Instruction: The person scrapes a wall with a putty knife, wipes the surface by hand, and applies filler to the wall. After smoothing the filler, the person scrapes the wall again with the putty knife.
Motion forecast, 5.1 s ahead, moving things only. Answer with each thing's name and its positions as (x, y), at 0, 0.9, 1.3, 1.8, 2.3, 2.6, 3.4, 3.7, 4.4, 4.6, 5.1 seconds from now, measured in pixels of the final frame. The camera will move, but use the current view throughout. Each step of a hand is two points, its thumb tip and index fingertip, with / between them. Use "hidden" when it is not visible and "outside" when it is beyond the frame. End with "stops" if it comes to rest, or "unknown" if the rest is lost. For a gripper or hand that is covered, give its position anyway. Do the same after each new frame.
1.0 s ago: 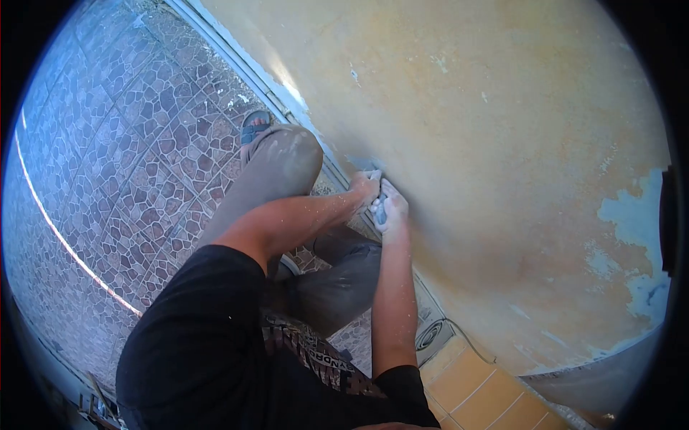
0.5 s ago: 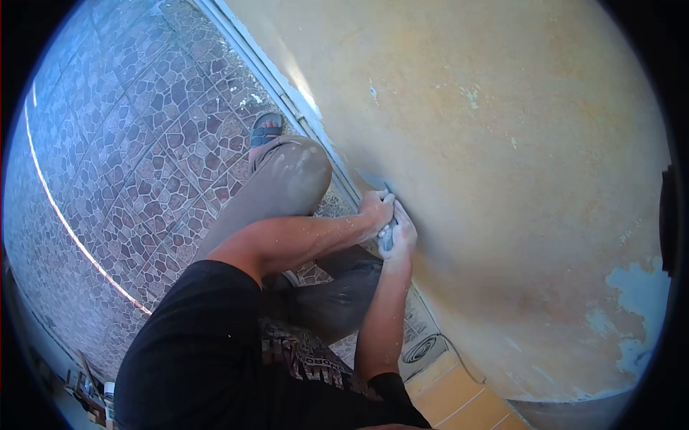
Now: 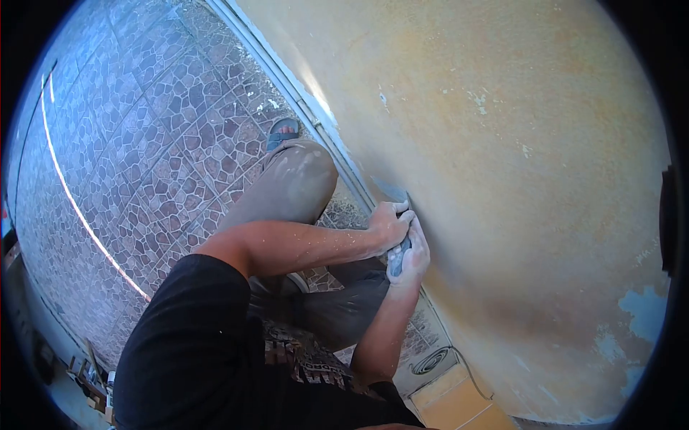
putty knife with grey-green handle: (402, 239) (392, 225) (388, 226) (395, 231) (397, 234) (393, 227) (393, 230) (387, 226) (403, 252) (397, 266) (365, 273)
left hand: (406, 210)/(403, 202) (396, 204)/(392, 195) (397, 203)/(392, 195) (404, 210)/(399, 202) (403, 210)/(399, 200) (399, 200)/(393, 189) (397, 207)/(391, 198) (390, 208)/(390, 206) (403, 221)/(402, 215) (391, 192)/(387, 184) (368, 182)/(382, 152)
right hand: (412, 226)/(409, 210) (403, 212)/(400, 203) (402, 211)/(397, 203) (411, 219)/(408, 207) (411, 220)/(408, 209) (405, 207)/(400, 198) (400, 214)/(397, 206) (397, 212)/(392, 206) (409, 246)/(409, 235) (405, 261)/(399, 262) (379, 269)/(371, 262)

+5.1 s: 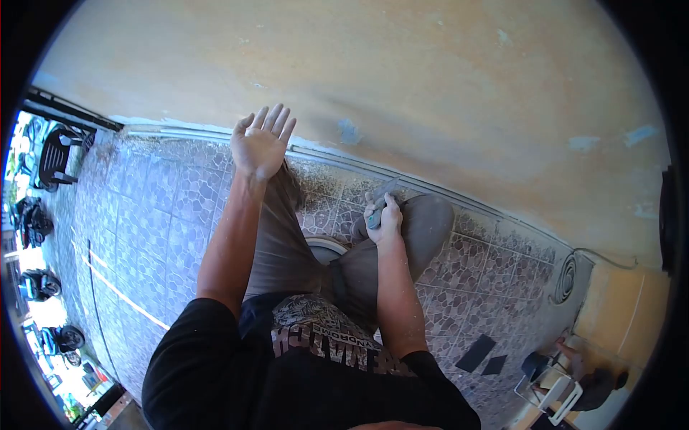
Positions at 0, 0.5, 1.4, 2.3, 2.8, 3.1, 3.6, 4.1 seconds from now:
putty knife with grey-green handle: (380, 204) (338, 191) (332, 145) (331, 141) (335, 140) stops
left hand: (252, 116)/(269, 105) (267, 133)/(274, 112) (330, 135)/(333, 138) (328, 127)/(333, 135) (332, 128)/(332, 132) (334, 127)/(335, 132) (334, 127)/(335, 132) (345, 157)/(349, 146)
right hand: (387, 192)/(377, 192) (350, 178)/(335, 180) (342, 137)/(329, 136) (330, 129)/(330, 129) (332, 128)/(333, 128) (334, 129)/(335, 129) (335, 127)/(337, 127) (350, 147)/(323, 129)

